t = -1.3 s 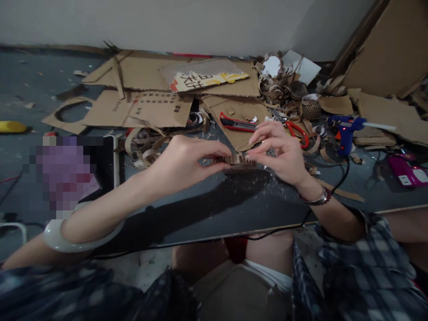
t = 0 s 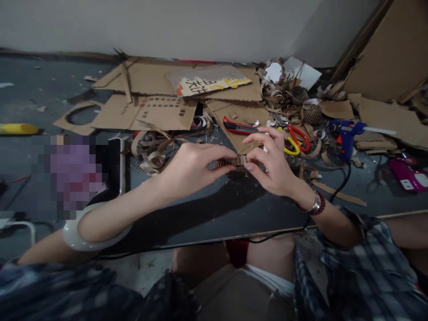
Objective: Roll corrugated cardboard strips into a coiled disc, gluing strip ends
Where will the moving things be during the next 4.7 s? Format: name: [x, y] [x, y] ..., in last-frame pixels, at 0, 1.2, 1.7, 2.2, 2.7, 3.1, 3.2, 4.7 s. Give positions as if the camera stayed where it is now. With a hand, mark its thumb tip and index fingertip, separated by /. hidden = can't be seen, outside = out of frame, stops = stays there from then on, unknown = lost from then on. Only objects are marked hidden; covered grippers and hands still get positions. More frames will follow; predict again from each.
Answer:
coiled corrugated cardboard disc: [234, 164] [242, 162] [240, 165] [266, 129] [277, 123] [300, 110] [299, 111] [242, 167]
left hand: [233, 165]/[236, 160] [232, 146]/[227, 143] [230, 140]/[226, 139] [243, 167]/[245, 149] [246, 179]/[250, 167] [247, 179]/[250, 169] [242, 171]/[243, 161] [237, 161]/[232, 156]
right hand: [244, 164]/[250, 164] [240, 162]/[236, 151] [239, 164]/[235, 155] [268, 127]/[262, 123] [273, 124]/[273, 122] [296, 110]/[294, 109] [297, 109]/[297, 108] [241, 174]/[240, 163]

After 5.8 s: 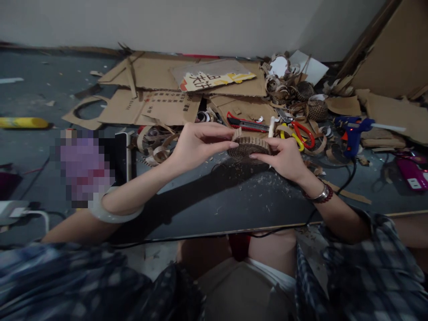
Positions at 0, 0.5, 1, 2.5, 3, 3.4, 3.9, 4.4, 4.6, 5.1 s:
coiled corrugated cardboard disc: [249, 149] [249, 153] [249, 155] [247, 154] [245, 156] [247, 156] [245, 159] [243, 164] [244, 162] [250, 146]
left hand: [236, 144]/[238, 137] [235, 152]/[240, 143] [239, 152]/[243, 147] [236, 149]/[243, 141] [239, 148]/[240, 143] [239, 145]/[239, 144] [240, 155]/[241, 149] [216, 136]/[217, 138] [212, 136]/[216, 142] [191, 158]/[199, 160]
right hand: [250, 157]/[250, 149] [249, 160]/[251, 155] [248, 161]/[251, 158] [248, 159]/[255, 159] [246, 163]/[246, 150] [250, 158]/[248, 152] [250, 154]/[249, 143] [249, 156]/[250, 148] [250, 154]/[251, 145] [259, 140]/[263, 133]

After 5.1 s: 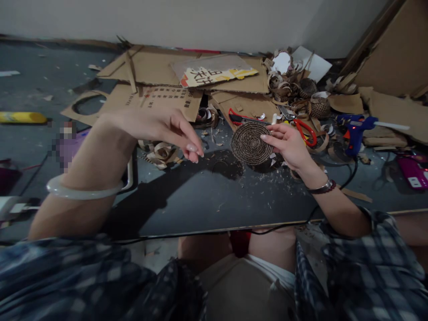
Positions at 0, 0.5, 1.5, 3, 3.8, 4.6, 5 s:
coiled corrugated cardboard disc: [252, 144] [252, 145] [254, 155] stops
left hand: [193, 154]/[201, 157] [211, 143]/[210, 148] [240, 159]/[243, 147] [215, 120]/[211, 125] [238, 143]/[249, 143] [244, 152]/[255, 151] [245, 151]/[255, 149]
right hand: [261, 137]/[265, 130] [260, 138]/[264, 131] [258, 146]/[252, 140] [253, 149]/[257, 136] [256, 148]/[253, 147] [257, 150]/[258, 152] [258, 144]/[261, 148]

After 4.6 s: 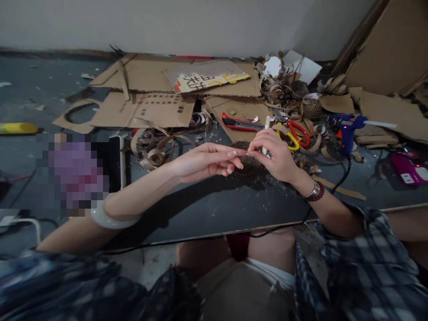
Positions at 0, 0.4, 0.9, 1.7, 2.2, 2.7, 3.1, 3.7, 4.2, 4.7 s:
coiled corrugated cardboard disc: [245, 160] [245, 160] [245, 160] [236, 152] [234, 164] [234, 165] [234, 161] [232, 158] [228, 165] [230, 165]
left hand: [236, 156]/[247, 154] [237, 154]/[248, 152] [222, 142]/[218, 153] [227, 159]/[223, 142] [231, 169]/[233, 162] [232, 171]/[233, 164] [237, 174]/[237, 167] [235, 172]/[234, 167] [218, 152]/[219, 144] [216, 160]/[230, 150]
right hand: [248, 153]/[250, 155] [250, 148]/[253, 151] [256, 142]/[256, 147] [246, 147]/[247, 140] [244, 162]/[240, 153] [242, 165]/[236, 153] [241, 161]/[238, 152] [240, 169]/[238, 161] [238, 172]/[235, 164] [237, 168]/[237, 163]

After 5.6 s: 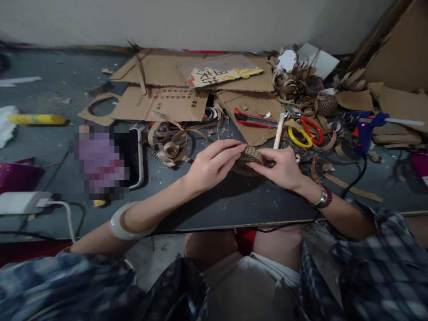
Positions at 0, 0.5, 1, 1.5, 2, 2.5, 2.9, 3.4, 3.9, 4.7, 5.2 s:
coiled corrugated cardboard disc: [249, 160] [243, 159] [245, 149] [246, 151] [247, 155] [248, 160] [249, 161] [248, 157] [246, 165] [248, 158] [248, 156]
left hand: [234, 158]/[247, 148] [242, 163]/[240, 133] [239, 156]/[239, 148] [241, 157]/[240, 151] [245, 162]/[244, 153] [245, 165]/[245, 157] [246, 166]/[244, 160] [244, 162]/[243, 155] [243, 153]/[240, 156] [242, 159]/[243, 154] [243, 159]/[243, 153]
right hand: [249, 165]/[249, 161] [249, 162]/[250, 158] [255, 152]/[251, 145] [253, 154]/[250, 144] [252, 159]/[249, 148] [252, 166]/[250, 158] [254, 166]/[251, 160] [256, 153]/[254, 151] [256, 156]/[256, 154] [256, 153]/[253, 152] [257, 154]/[251, 149]

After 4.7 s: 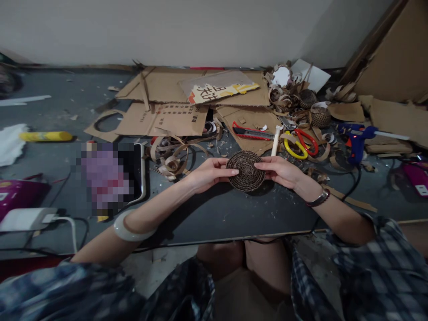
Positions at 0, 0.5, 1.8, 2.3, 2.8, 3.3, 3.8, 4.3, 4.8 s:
coiled corrugated cardboard disc: [246, 171] [246, 170] [243, 159] [240, 163] [245, 169] [245, 181] [244, 180] [243, 160] [243, 160]
left hand: [240, 173]/[241, 166] [241, 173]/[241, 166] [238, 165]/[238, 160] [240, 172]/[238, 162] [237, 168]/[238, 168] [238, 171]/[238, 172] [235, 166]/[233, 170] [235, 167]/[236, 164] [233, 166]/[230, 165]

